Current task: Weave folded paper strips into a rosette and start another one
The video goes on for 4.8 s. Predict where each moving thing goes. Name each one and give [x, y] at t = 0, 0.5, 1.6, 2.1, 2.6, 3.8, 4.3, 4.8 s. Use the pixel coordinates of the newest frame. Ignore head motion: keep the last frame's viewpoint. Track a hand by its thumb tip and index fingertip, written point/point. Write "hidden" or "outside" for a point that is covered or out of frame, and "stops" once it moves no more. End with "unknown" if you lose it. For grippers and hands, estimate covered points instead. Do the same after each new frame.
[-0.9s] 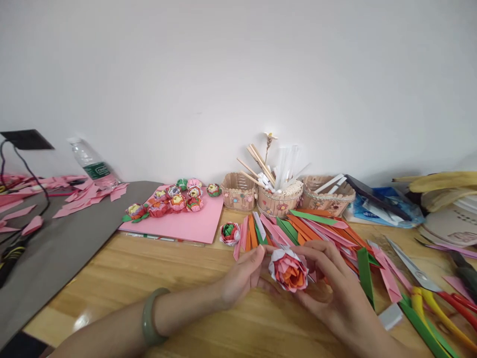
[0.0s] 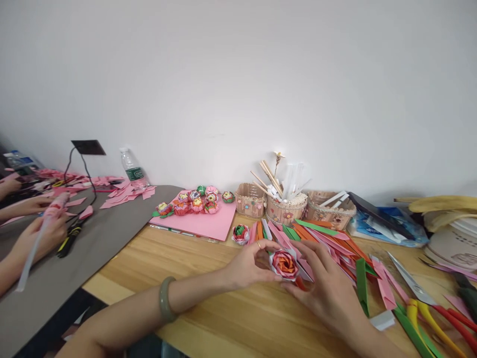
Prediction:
pink, white and orange paper rosette: [284, 264] [211, 220] [211, 216] [211, 216] [211, 216] [215, 214] [219, 216] [226, 204]
left hand: [285, 284]/[282, 252] [209, 226]/[211, 211] unknown
right hand: [289, 274]/[289, 244] [289, 269]/[287, 244] [286, 269]/[282, 249] [287, 270]/[283, 252] [288, 271]/[283, 253] stops

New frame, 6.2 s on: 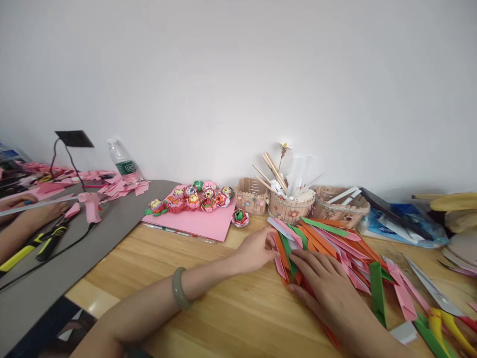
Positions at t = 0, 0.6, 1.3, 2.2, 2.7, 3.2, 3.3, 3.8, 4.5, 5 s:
folded orange paper strip: [329, 333] [329, 333] [329, 333] [329, 333] [329, 333] [329, 333] [329, 333] [332, 325] [312, 280] [285, 264]
pile of colorful folded paper strips: [325, 251] [320, 248] [316, 250] [315, 247] [310, 243] stops
left hand: [281, 254]/[281, 240] [279, 257]/[284, 249] [268, 244]/[280, 231] [268, 250]/[276, 251] [266, 245]/[272, 239] [267, 244]/[271, 239] [267, 244]/[270, 239] [266, 242]/[268, 239] [285, 260]/[282, 260] [286, 256]/[287, 268]
right hand: [291, 283]/[288, 257] [292, 273]/[286, 254] [291, 271]/[286, 263] [285, 260]/[278, 260] [326, 237]/[319, 235] unknown

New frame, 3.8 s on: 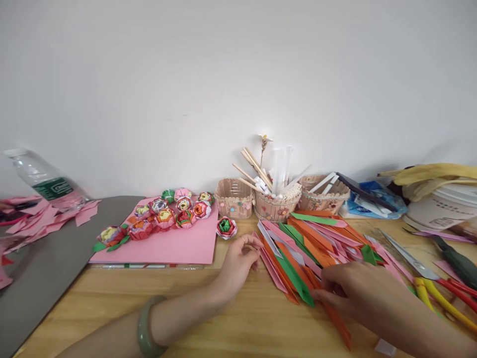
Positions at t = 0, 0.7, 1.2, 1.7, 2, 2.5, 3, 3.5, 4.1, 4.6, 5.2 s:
folded orange paper strip: [335, 317] [311, 278] [283, 270] [276, 267] [277, 265] [264, 256] [261, 255] [261, 255] [258, 253] [258, 253] [260, 250]
left hand: [260, 252]/[262, 249] [288, 274]/[283, 273] [290, 271]/[291, 281] [277, 259]/[285, 271] [291, 277]/[296, 292] [267, 248]/[267, 258] [262, 246]/[262, 254] [263, 246]/[264, 252] [262, 243]/[263, 250] stops
right hand: [318, 288]/[332, 302] [309, 276]/[320, 292] [303, 289]/[286, 284] [306, 294]/[288, 291] [295, 292]/[287, 293] [296, 279]/[295, 286] [298, 277]/[299, 290] [296, 277]/[303, 294] [299, 270]/[306, 286] [306, 258]/[300, 259] [279, 253]/[273, 254]

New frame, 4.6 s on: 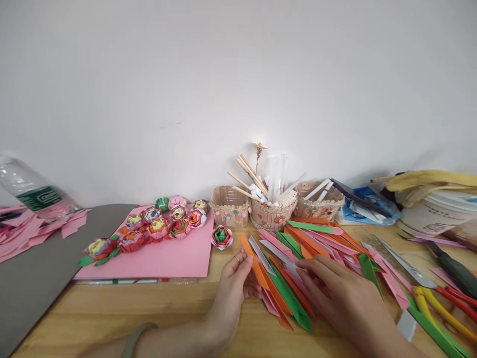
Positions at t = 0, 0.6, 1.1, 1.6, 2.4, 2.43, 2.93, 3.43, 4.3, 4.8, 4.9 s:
pile of colorful folded paper strips: [308, 256] [308, 256] [308, 256] [308, 256] [304, 264] [304, 264] [302, 270] [298, 272] [308, 274] stops
right hand: [303, 269]/[297, 269] [276, 264]/[269, 264] [274, 270]/[261, 261] [283, 260]/[270, 251] unknown

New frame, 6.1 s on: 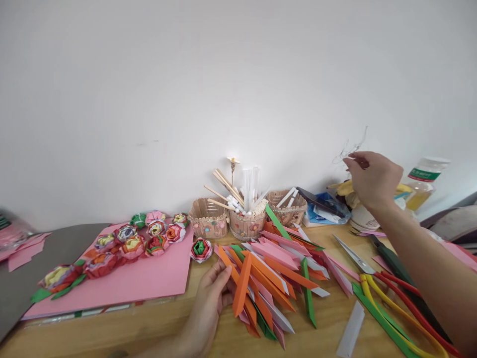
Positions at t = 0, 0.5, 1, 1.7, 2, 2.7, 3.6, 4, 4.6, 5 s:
folded orange paper strip: [230, 266] [230, 265] [230, 270] [231, 269] [231, 269] [231, 269] [231, 269] [230, 268] [228, 268] [220, 263]
tangle of thin wire: [351, 150] [330, 169] [299, 182] stops
left hand: [234, 266]/[237, 269] [233, 266]/[236, 269] [234, 268]/[238, 270] [235, 268]/[237, 272] [234, 268]/[237, 271] [235, 268]/[237, 273] [232, 266]/[237, 271] [233, 267]/[236, 272] [229, 262]/[229, 270] [219, 256]/[222, 260]
right hand: [347, 158]/[351, 153] [333, 169]/[333, 167] [340, 183]/[339, 182] [290, 224]/[287, 218] [288, 225]/[284, 216] unknown

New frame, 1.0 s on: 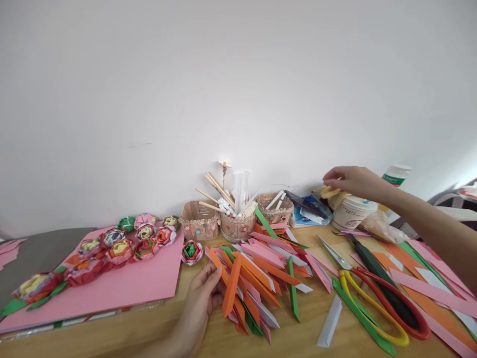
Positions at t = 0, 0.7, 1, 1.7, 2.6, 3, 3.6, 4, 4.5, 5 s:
folded orange paper strip: [221, 270] [221, 269] [222, 269] [221, 269] [221, 269] [220, 268] [218, 268] [210, 264] stops
pile of colorful folded paper strips: [262, 272] [262, 272] [262, 272] [262, 272] [265, 271] [261, 271] [262, 271] [259, 267] [266, 261] [268, 258]
left hand: [224, 268]/[228, 270] [225, 268]/[227, 271] [225, 268]/[227, 271] [225, 268]/[227, 273] [223, 265]/[227, 270] [224, 266]/[226, 271] [219, 262]/[219, 270] [210, 256]/[213, 261] stops
right hand: [323, 187]/[322, 186] [278, 225]/[275, 220] [276, 226]/[273, 218] unknown

